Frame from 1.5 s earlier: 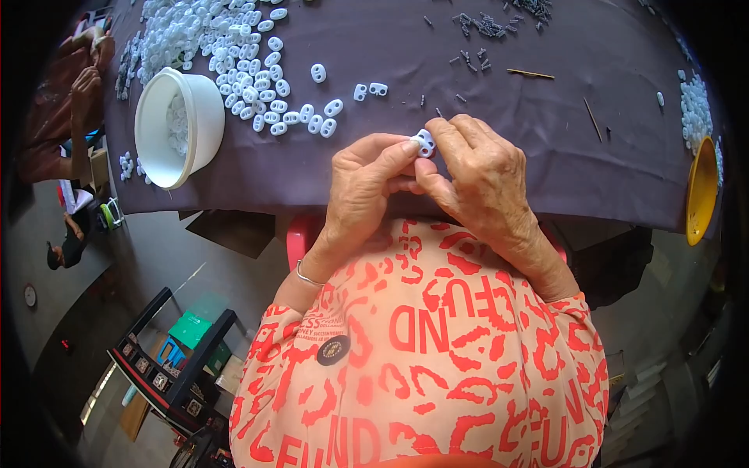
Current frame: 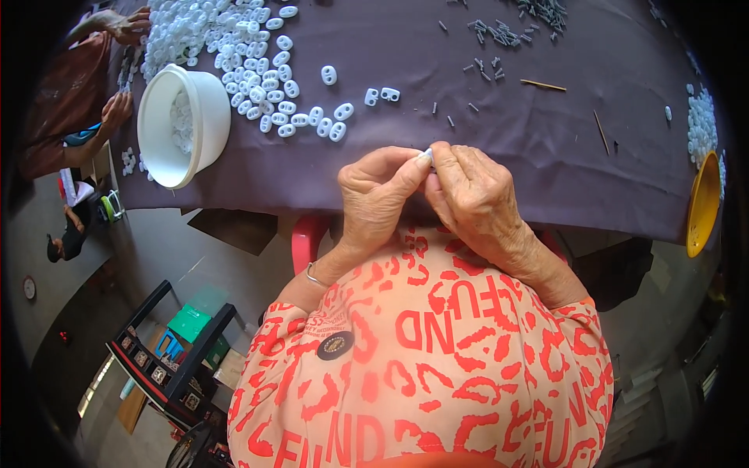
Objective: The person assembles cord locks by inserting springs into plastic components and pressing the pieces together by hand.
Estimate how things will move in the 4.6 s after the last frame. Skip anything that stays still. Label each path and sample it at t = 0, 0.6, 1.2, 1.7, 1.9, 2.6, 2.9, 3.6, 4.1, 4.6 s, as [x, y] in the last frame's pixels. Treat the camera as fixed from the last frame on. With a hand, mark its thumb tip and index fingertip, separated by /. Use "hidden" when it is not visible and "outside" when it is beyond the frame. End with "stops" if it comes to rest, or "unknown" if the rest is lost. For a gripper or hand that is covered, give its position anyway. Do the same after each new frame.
white oval cord lock: [427, 156] [391, 143] hidden hidden hidden hidden hidden hidden hidden hidden
small white plastic cord lock insert: [371, 97] [371, 97] [371, 97] [413, 126] [437, 139] [441, 130] [449, 113] [442, 137] [477, 127] [480, 126]
left hand: [420, 160]/[426, 155] [381, 152]/[387, 145] [328, 99]/[309, 86] [404, 119]/[403, 113] [418, 134]/[426, 124] [428, 135]/[427, 113] [434, 142]/[438, 110] [431, 140]/[435, 136] [431, 136]/[422, 124] [447, 126]/[445, 115]
right hand: [436, 175]/[437, 149] [448, 158]/[445, 109] [474, 140]/[473, 114] [462, 138]/[458, 116] [446, 147]/[442, 126] [453, 136]/[459, 121] [450, 121]/[448, 106] [454, 139]/[447, 126] [481, 136]/[480, 129] [487, 133]/[486, 131]

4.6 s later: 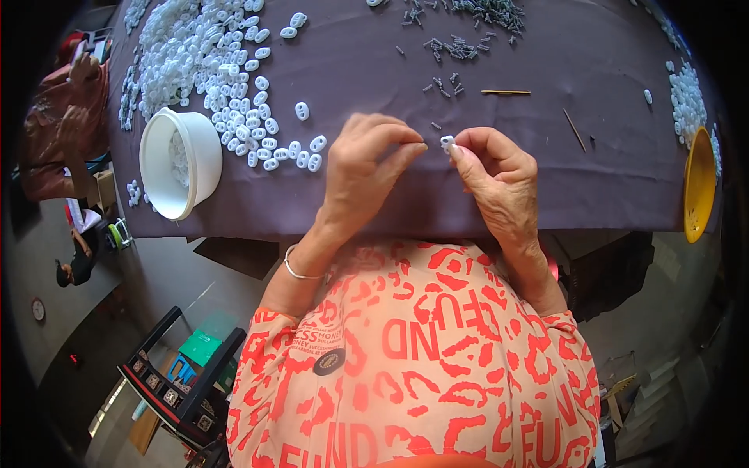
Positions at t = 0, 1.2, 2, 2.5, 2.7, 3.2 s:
small white plastic cord lock insert: [447, 143] [417, 170] [415, 163] stops
small metal spring: [426, 144] hidden [412, 169] stops
left hand: [417, 147]/[414, 136] [407, 177]/[404, 171] [403, 172]/[404, 161] stops
right hand: [455, 149]/[455, 146] [427, 174]/[426, 168] [424, 164]/[418, 163] stops

